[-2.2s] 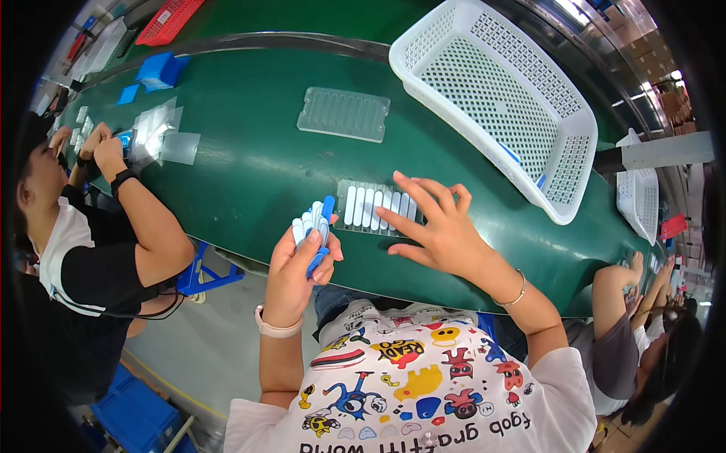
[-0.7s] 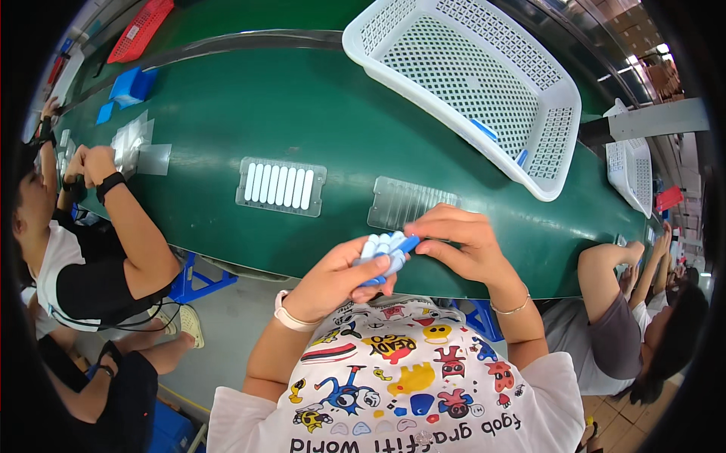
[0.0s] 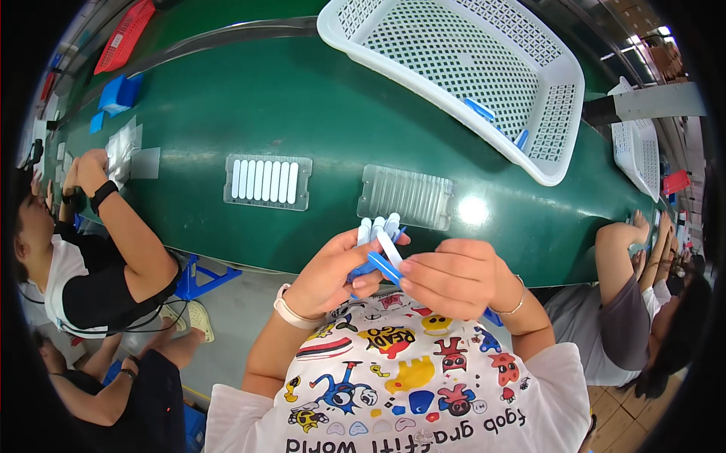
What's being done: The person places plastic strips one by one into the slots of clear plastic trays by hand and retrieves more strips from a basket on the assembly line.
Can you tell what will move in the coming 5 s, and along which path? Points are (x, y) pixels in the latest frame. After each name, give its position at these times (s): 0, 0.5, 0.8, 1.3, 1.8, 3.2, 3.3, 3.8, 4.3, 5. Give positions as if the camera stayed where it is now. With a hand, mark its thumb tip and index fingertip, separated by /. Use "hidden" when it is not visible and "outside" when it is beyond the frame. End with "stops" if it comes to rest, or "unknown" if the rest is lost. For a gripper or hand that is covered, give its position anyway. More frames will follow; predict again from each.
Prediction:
bunch of blue and white plastic strips: (379, 240) (356, 232) (341, 229) (333, 228) (352, 231) (349, 227) (352, 226) (359, 231) (364, 233) (365, 226)
blue and white plastic strip: (385, 268) (400, 253) (449, 200) (439, 204) stops
blue and white plastic strip: hidden hidden (391, 224) (383, 222) (427, 213) hidden hidden (424, 203) stops
blue and white plastic strip: hidden hidden hidden hidden hidden hidden hidden hidden (385, 220) (419, 198)
left hand: (375, 238)/(400, 238) (373, 239)/(382, 243) (367, 230)/(365, 241) (359, 228)/(356, 238) (372, 230)/(382, 240) (357, 216)/(375, 230) (358, 217)/(373, 232) (372, 234)/(370, 233) (375, 236)/(376, 239) (376, 228)/(377, 238)
right hand: (419, 284)/(415, 277) (416, 272)/(416, 264) (460, 198)/(463, 194) (449, 202)/(456, 180) (440, 208)/(444, 200) (424, 229)/(430, 221) (422, 233)/(428, 224) (415, 226)/(420, 210) (400, 217)/(392, 213) (433, 195)/(429, 186)

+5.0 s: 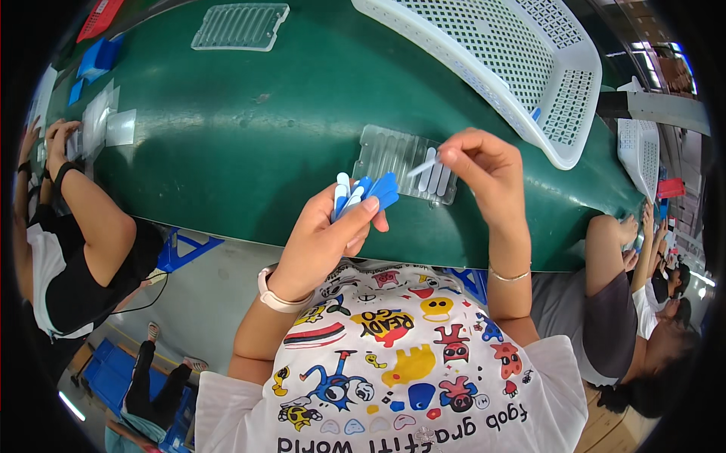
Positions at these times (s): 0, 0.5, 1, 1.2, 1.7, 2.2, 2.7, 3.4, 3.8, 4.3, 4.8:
bunch of blue and white plastic strips: (361, 195) (357, 190) (353, 192) (350, 191) (345, 189) (344, 189) (343, 188) (333, 192) (338, 192) stops
blue and white plastic strip: hidden hidden (375, 189) (391, 206) (404, 164) (388, 152) (411, 170) (402, 167) (408, 163) stops
right hand: (440, 164)/(435, 154) (425, 157)/(435, 133) (404, 202)/(394, 189) (414, 200)/(422, 195) (425, 151)/(418, 150) (409, 161)/(401, 150) (433, 184)/(423, 160) (436, 199)/(407, 174) (441, 191)/(415, 171) (432, 215)/(419, 170) (427, 229)/(424, 181)

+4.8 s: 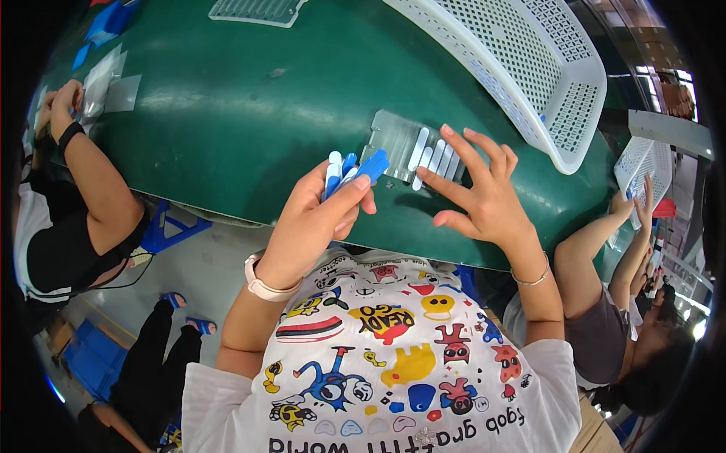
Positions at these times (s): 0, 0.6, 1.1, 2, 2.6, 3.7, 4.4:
bunch of blue and white plastic strips: (349, 175) (352, 174) (362, 184) (348, 178) (340, 168) (339, 178) (334, 184)
blue and white plastic strip: hidden hidden (393, 190) (407, 147) stops
blue and white plastic strip: hidden hidden hidden hidden (414, 127) (388, 138) (386, 141)
right hand: (431, 220)/(430, 173) (420, 213)/(422, 167) (415, 198)/(406, 183) (409, 143)/(413, 116) (434, 149)/(425, 132) (393, 183)/(386, 156) (386, 166)/(399, 126)

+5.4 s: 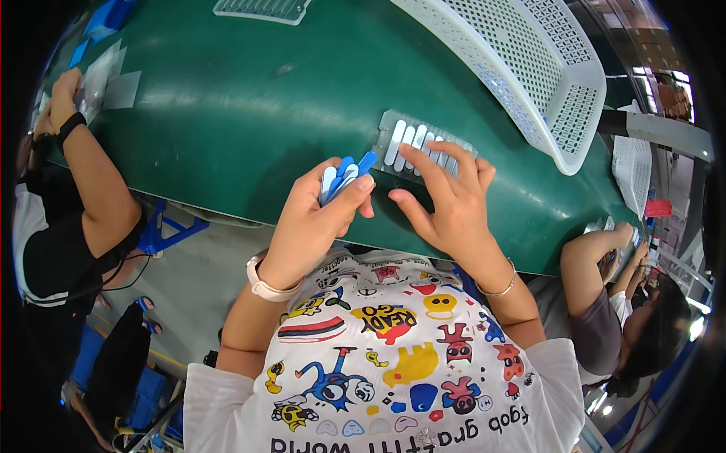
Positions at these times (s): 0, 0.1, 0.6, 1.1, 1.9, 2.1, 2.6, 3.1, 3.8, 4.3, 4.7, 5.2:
bunch of blue and white plastic strips: (344, 179) (343, 180) (332, 179) (254, 189) (364, 199) (374, 199) (387, 180) (395, 185) (394, 178) (391, 178) stops
clear slotted plastic tray: (425, 149) (425, 149) (424, 152) (232, 103) stops
clear slotted plastic tray: (262, 6) (262, 6) (262, 6) (263, 3) (428, 164) stops
blue and white plastic strip: hidden hidden hidden hidden (400, 191) (414, 190) (462, 168) (463, 171) (494, 208) (462, 159) (473, 155) (465, 156)
left hand: (368, 179)/(366, 188) (367, 180)/(365, 188) (356, 183)/(356, 192) (259, 182)/(280, 182) (388, 201)/(380, 205) (406, 205)/(391, 211) (402, 186)/(412, 184) (403, 188)/(414, 175) (401, 177)/(407, 177) (398, 173)/(404, 176) (400, 177)/(405, 184) (396, 176)/(406, 182)
right hand: (398, 191)/(409, 157) (400, 191)/(413, 149) (414, 199)/(434, 133) (261, 66)/outside (426, 199)/(429, 163) (436, 197)/(425, 169) (468, 166)/(471, 158) (476, 180)/(484, 172) (493, 226)/(500, 231) (479, 173)/(465, 159) (468, 159)/(475, 139) (478, 152)/(476, 147)

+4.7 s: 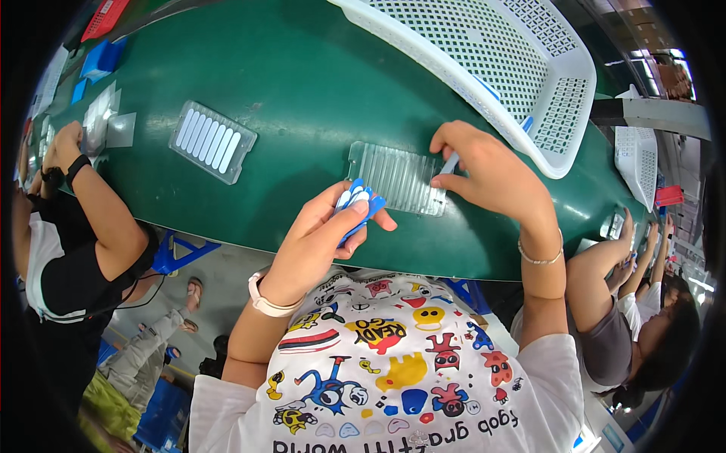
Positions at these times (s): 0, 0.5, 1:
blue and white plastic strip: (448, 166) (441, 168) (434, 185)
right hand: (444, 172)/(448, 151) (453, 163)/(451, 158) (446, 187)/(427, 144)

